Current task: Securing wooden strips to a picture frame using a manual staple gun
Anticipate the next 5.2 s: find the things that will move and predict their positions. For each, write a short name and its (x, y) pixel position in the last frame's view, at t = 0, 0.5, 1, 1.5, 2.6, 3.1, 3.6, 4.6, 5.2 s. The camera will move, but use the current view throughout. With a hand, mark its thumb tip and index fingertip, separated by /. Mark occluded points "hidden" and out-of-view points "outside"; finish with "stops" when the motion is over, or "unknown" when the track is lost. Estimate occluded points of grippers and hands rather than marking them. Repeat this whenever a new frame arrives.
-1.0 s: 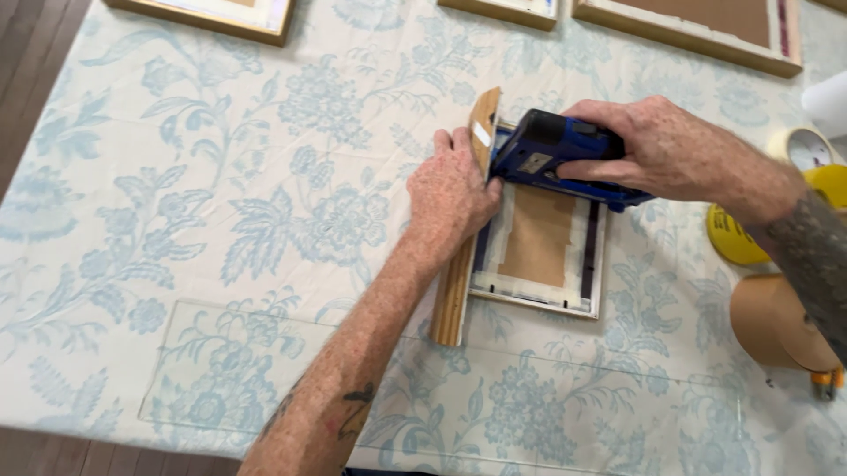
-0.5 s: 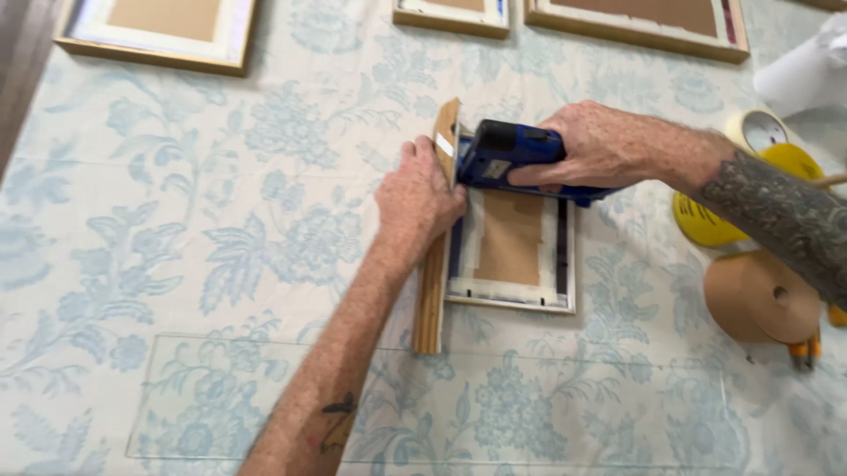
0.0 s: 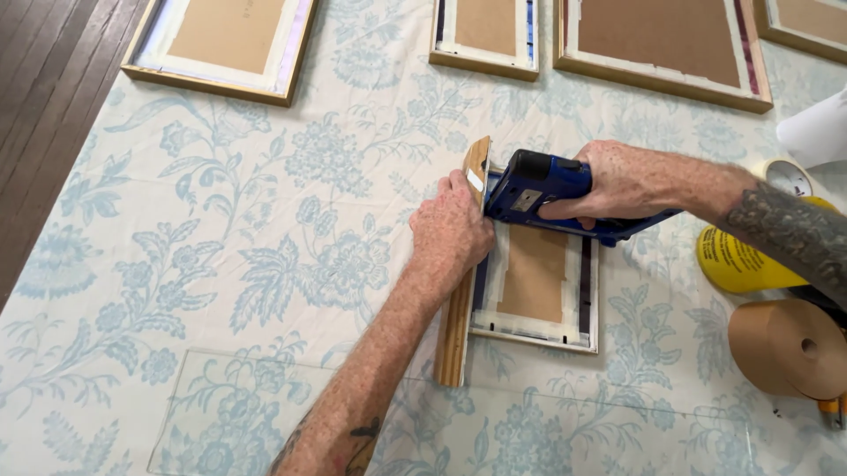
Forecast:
blue and black staple gun: (553, 194) (546, 198) (558, 207) (575, 297) (544, 294) (539, 292) (538, 286) (729, 294) (754, 306)
left hand: (483, 221)/(463, 192) (482, 220)/(461, 194) (489, 228)/(459, 199) (479, 266)/(454, 222) (478, 245)/(449, 203) (478, 248)/(453, 207) (482, 252)/(452, 204) (480, 283)/(456, 223) (492, 207)/(458, 185)
right hand: (543, 224)/(576, 232) (539, 216)/(582, 222) (554, 231)/(595, 230) (561, 316)/(613, 313) (537, 313)/(586, 300) (539, 314)/(577, 307) (534, 311)/(576, 303) (694, 275)/(745, 307) (723, 286)/(745, 253)

